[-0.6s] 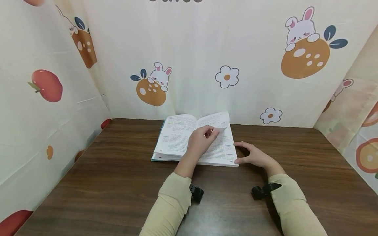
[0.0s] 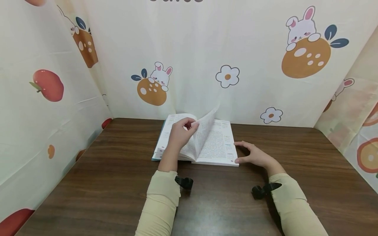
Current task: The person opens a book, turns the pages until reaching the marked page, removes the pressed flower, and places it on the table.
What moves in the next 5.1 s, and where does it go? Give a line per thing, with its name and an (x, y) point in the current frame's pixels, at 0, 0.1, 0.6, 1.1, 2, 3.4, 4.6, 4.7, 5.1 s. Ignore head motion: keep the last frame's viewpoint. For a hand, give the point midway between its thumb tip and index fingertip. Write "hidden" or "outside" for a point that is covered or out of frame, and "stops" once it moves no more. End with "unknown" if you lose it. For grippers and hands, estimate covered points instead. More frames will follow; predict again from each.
left hand: (198, 124) (194, 124) (173, 132) (159, 149) (181, 139) (196, 144) (226, 153) (227, 152) (225, 142)

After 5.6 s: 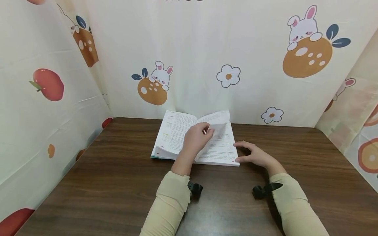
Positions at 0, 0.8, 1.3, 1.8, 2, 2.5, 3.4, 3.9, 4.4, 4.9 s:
left hand: (212, 131) (186, 126) (168, 134) (159, 140) (157, 144) (160, 149) (195, 146) (194, 146) (195, 145) (197, 145)

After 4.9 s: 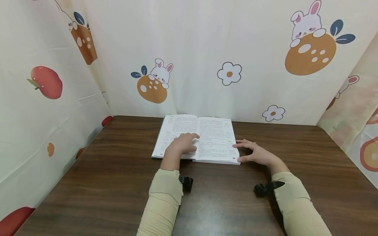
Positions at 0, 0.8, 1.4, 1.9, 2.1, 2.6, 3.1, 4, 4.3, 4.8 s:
left hand: (197, 143) (227, 155) (228, 147) (213, 128) (203, 124) (181, 126) (161, 137) (157, 151) (157, 152) (169, 144)

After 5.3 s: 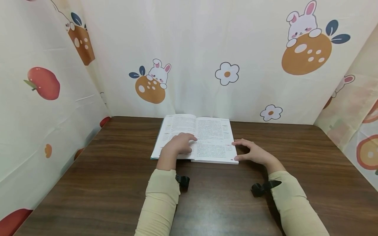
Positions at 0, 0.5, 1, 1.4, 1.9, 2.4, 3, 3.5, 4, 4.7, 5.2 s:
left hand: (193, 145) (193, 147) (193, 145) (194, 143) (199, 140) (226, 153) (226, 149) (218, 132) (202, 125) (183, 121) (163, 134)

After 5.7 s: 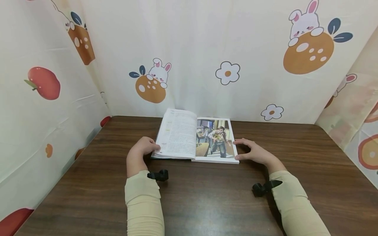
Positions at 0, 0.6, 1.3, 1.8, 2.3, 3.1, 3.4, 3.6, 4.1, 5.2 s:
small yellow pressed flower: (218, 138) (218, 138) (218, 138) (219, 138) (220, 136) (251, 130) (252, 132) (250, 135) stops
left hand: (156, 151) (159, 147) (164, 150) (164, 149) (164, 148) (164, 148) (164, 148) (164, 148) (164, 148) (160, 134)
right hand: (236, 151) (235, 143) (227, 142) (227, 142) (228, 141) (259, 136) (261, 139) (259, 141) (258, 141) (236, 146)

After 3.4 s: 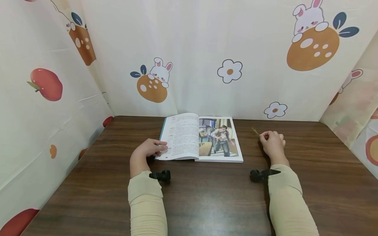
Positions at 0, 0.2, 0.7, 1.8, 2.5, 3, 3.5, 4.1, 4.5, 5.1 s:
paperback book with teal and white cover: (198, 138) (198, 138) (198, 138) (199, 138) (199, 138) (199, 137) (199, 136) (215, 134) (219, 135) (219, 138)
left hand: (166, 147) (166, 147) (166, 148) (162, 134) (166, 135) (167, 130) (168, 119) (219, 130) (222, 146) (221, 152)
right hand: (264, 138) (262, 140) (261, 140) (239, 145) (238, 146) (239, 146) (239, 146) (239, 145) (242, 146) (244, 137)

